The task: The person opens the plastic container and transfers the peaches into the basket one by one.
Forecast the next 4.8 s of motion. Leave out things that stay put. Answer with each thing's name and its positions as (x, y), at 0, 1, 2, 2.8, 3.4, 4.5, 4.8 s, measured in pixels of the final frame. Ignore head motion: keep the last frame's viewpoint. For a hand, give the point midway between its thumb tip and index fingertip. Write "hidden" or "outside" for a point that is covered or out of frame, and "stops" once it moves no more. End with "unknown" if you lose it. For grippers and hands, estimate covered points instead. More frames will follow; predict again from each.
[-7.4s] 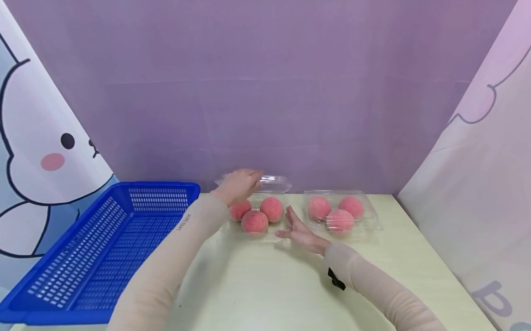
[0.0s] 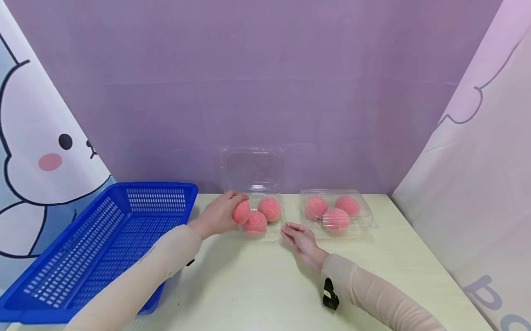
pink peach: (238, 211) (199, 206) (136, 208) (135, 213) (137, 214) stops
left hand: (245, 212) (203, 207) (140, 207) (138, 214) stops

